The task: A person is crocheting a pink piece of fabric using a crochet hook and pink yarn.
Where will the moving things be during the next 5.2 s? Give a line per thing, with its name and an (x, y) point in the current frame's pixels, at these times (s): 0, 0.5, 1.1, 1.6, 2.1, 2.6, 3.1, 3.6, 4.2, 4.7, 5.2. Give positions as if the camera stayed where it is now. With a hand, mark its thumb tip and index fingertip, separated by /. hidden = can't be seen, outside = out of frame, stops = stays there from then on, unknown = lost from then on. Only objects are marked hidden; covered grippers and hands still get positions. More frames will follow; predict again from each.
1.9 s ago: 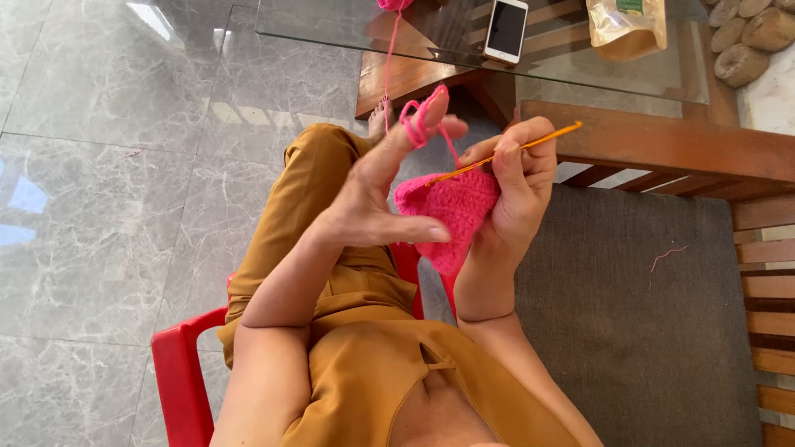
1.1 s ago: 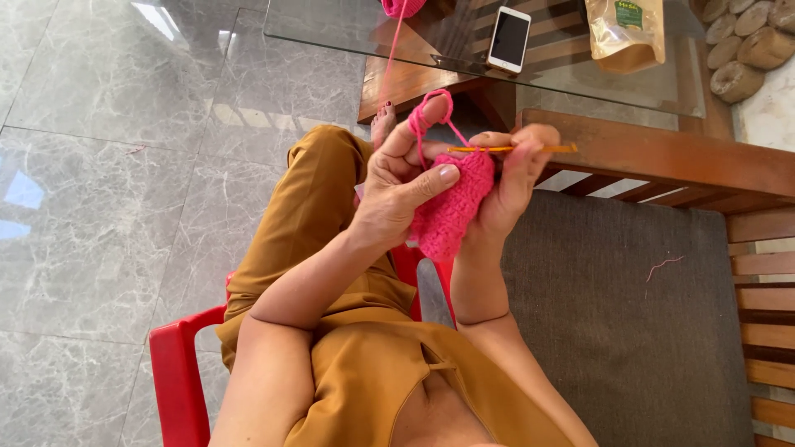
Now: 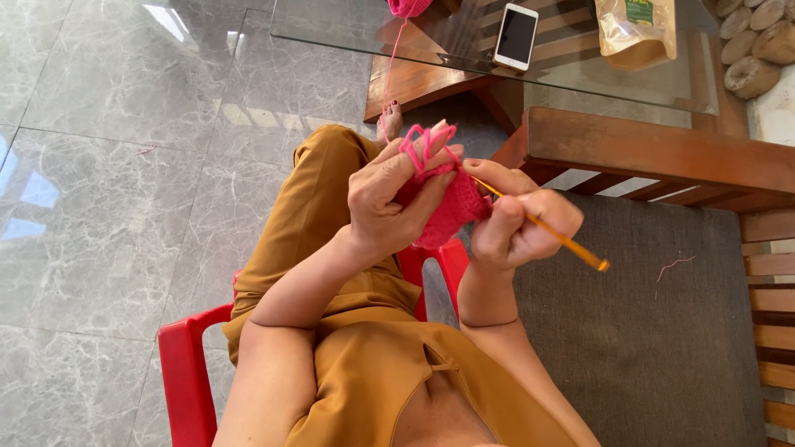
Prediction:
orange crochet hook: (534, 220) (479, 184) (544, 204) (512, 177) (506, 173) (511, 176) (500, 205) (483, 206) (528, 200) (538, 206) (527, 187)
pink crocheted fabric piece: (450, 209) (442, 185) (431, 209) (434, 234) (435, 224) (444, 222) (436, 220) (434, 220) (424, 226) (416, 233) (421, 246)
left hand: (454, 168)/(448, 128) (447, 159)/(429, 98) (439, 166)/(443, 117) (456, 183)/(439, 99) (455, 170)/(374, 57) (461, 174)/(376, 73) (446, 178)/(387, 63) (457, 178)/(359, 87) (438, 194)/(389, 59) (440, 193)/(419, 70) (440, 216)/(447, 107)
right hand: (512, 202)/(513, 209) (468, 183)/(483, 182) (552, 200)/(548, 201) (526, 169)/(528, 167) (517, 168)/(524, 174) (519, 174)/(525, 175) (497, 212)/(518, 210) (472, 201)/(495, 216) (537, 202)/(537, 193) (542, 203)/(540, 199) (540, 183)/(537, 183)

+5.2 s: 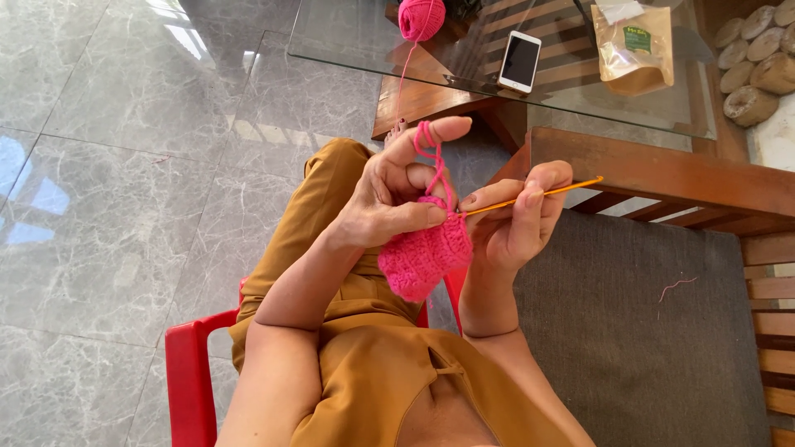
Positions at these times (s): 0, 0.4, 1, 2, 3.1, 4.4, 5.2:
orange crochet hook: (528, 197) (496, 189) (494, 203) (534, 233) (549, 237) (532, 173) (515, 184)
pink crocheted fabric piece: (426, 250) (440, 241) (435, 243) (419, 241) (454, 227) (441, 239) (460, 194)
left hand: (445, 221)/(454, 121) (461, 182)/(444, 163) (456, 191)/(409, 84) (435, 210)/(426, 106) (470, 195)/(398, 93) (473, 199)/(418, 90) (427, 140)/(358, 82)
right hand: (541, 194)/(538, 194) (501, 194)/(514, 196) (499, 208)/(512, 208) (530, 235)/(550, 228) (545, 236)/(557, 233) (550, 167)/(538, 168) (515, 184)/(523, 185)

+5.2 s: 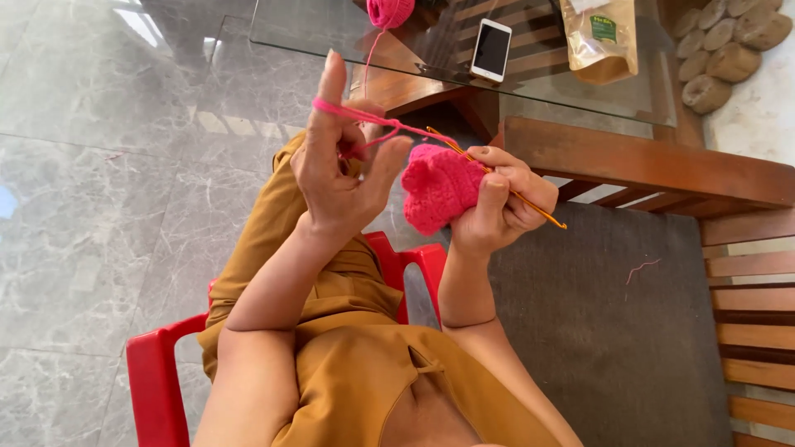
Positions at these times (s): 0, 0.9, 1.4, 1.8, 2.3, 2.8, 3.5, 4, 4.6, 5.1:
orange crochet hook: (497, 176) (492, 196) (497, 184) (535, 197) (526, 211) (536, 192) (539, 190) (494, 178) (489, 183) (484, 185)
pink crocheted fabric piece: (441, 187) (449, 187) (440, 211) (430, 214) (412, 217) (415, 233) (428, 226) (435, 230) (428, 211) (433, 215)
left hand: (406, 132)/(331, 71) (463, 181)/(380, 72) (448, 173)/(412, 74) (436, 177)/(401, 62) (424, 173)/(406, 80) (434, 187)/(441, 132) (438, 175)/(428, 158) (454, 200)/(430, 124) (445, 179)/(384, 69) (447, 182)/(411, 80)
right hand: (497, 177)/(505, 177) (488, 191)/(501, 195) (506, 191)/(507, 187) (543, 196)/(533, 187) (527, 212)/(528, 206) (544, 191)/(536, 183) (541, 187)/(556, 189) (506, 183)/(502, 171) (478, 179)/(493, 177) (478, 190)/(498, 192)

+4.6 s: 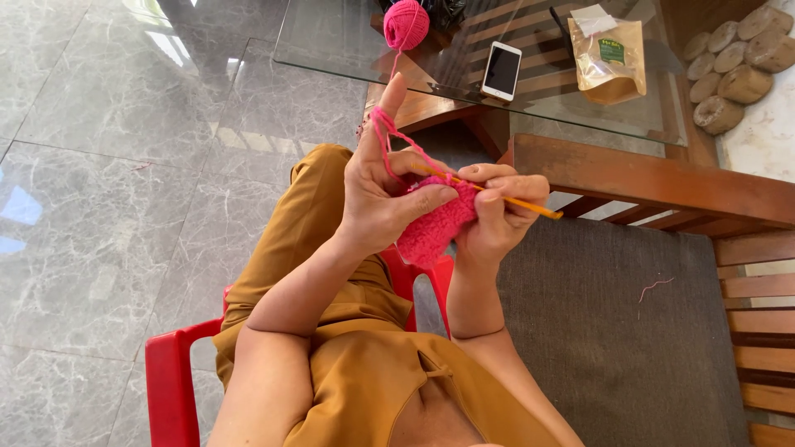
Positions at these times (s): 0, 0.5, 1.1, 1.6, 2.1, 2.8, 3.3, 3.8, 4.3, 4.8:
orange crochet hook: (494, 194) (490, 196) (484, 217) (486, 201) (515, 213) (535, 211) (530, 203) (528, 204) (520, 200) (508, 205)
pink crocheted fabric piece: (436, 220) (441, 223) (428, 230) (424, 248) (413, 236) (404, 243) (408, 222) (416, 225) (418, 225) (422, 219)
left hand: (453, 189)/(397, 87) (455, 192)/(422, 97) (448, 187)/(430, 137) (444, 200)/(391, 84) (433, 193)/(389, 78) (425, 205)/(441, 153) (424, 186)/(426, 135) (431, 190)/(435, 150) (425, 186)/(430, 157) (423, 170)/(426, 143)
right hand: (484, 190)/(498, 188) (484, 200)/(503, 203) (466, 206)/(483, 213) (491, 209)/(500, 203) (509, 207)/(530, 211) (538, 211)/(548, 204) (534, 203)/(545, 199) (531, 204)/(543, 201) (523, 197)/(531, 196) (516, 211)/(524, 206)

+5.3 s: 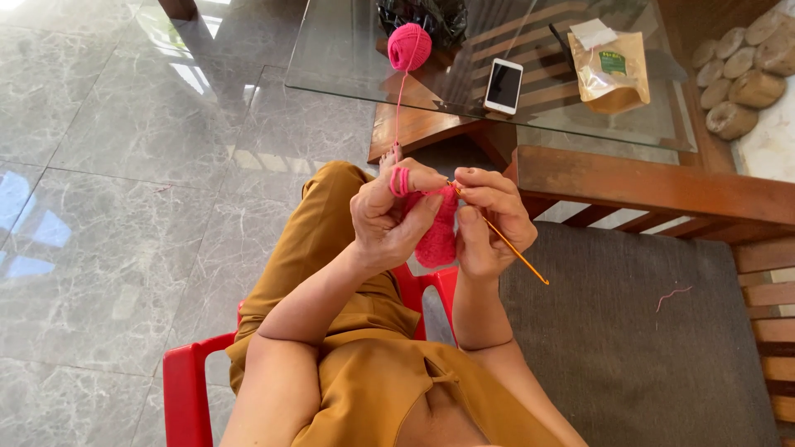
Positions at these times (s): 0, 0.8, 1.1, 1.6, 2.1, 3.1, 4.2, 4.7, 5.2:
orange crochet hook: (499, 233) (507, 253) (514, 230) (491, 224) (499, 205) (489, 224) (495, 210) (514, 211) (519, 206)
pink crocheted fabric piece: (435, 226) (435, 226) (430, 232) (425, 221) (423, 226) (428, 217) (421, 233) stops
left hand: (445, 193)/(446, 177) (453, 197)/(453, 175) (437, 186)/(431, 152) (422, 178)/(410, 149) (425, 179)/(416, 151) (433, 184)/(409, 137) (432, 196)/(370, 101) (436, 201)/(396, 105) (442, 201)/(439, 172)
right hand: (464, 210)/(465, 195) (461, 194)/(461, 194) (459, 187)/(459, 187) (454, 197)/(459, 187) (464, 195)/(484, 198) (448, 199)/(461, 202) (485, 213)/(488, 205) (509, 212)/(506, 204) (514, 207)/(509, 199)

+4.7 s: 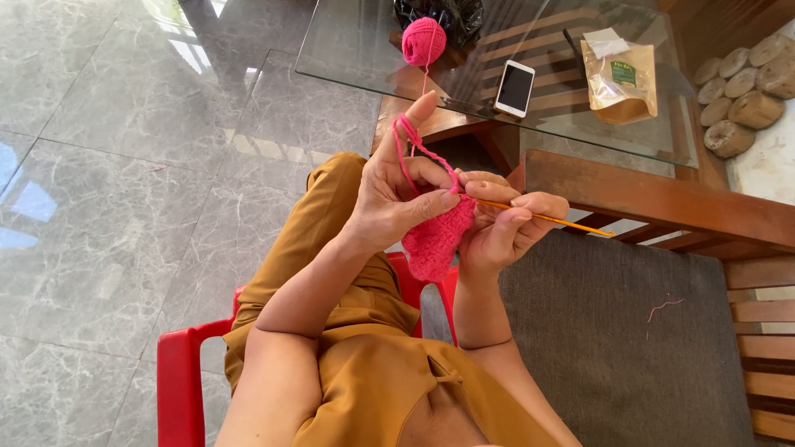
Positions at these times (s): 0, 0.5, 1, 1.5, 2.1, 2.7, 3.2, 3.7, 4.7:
orange crochet hook: (533, 215) (537, 210) (538, 208) (541, 211) (492, 199) (512, 201) (494, 215) (525, 211) (542, 227)
pink crocheted fabric piece: (437, 233) (440, 235) (440, 235) (442, 235) (442, 218) (454, 251) (442, 217) (446, 240) (430, 235)
left hand: (455, 200)/(421, 98) (459, 200)/(459, 170) (461, 198)/(459, 175) (466, 200)/(463, 178) (466, 194)/(416, 104) (382, 188)/(378, 198) (465, 187)/(410, 99) (463, 206)/(429, 102) (453, 208)/(450, 121)
right hand: (528, 215)/(524, 207) (533, 211)/(527, 203) (535, 209)/(527, 202) (534, 210)/(531, 204) (468, 193)/(479, 190) (509, 203)/(506, 199) (475, 203)/(492, 203) (516, 207)/(517, 202) (527, 221)/(530, 218)

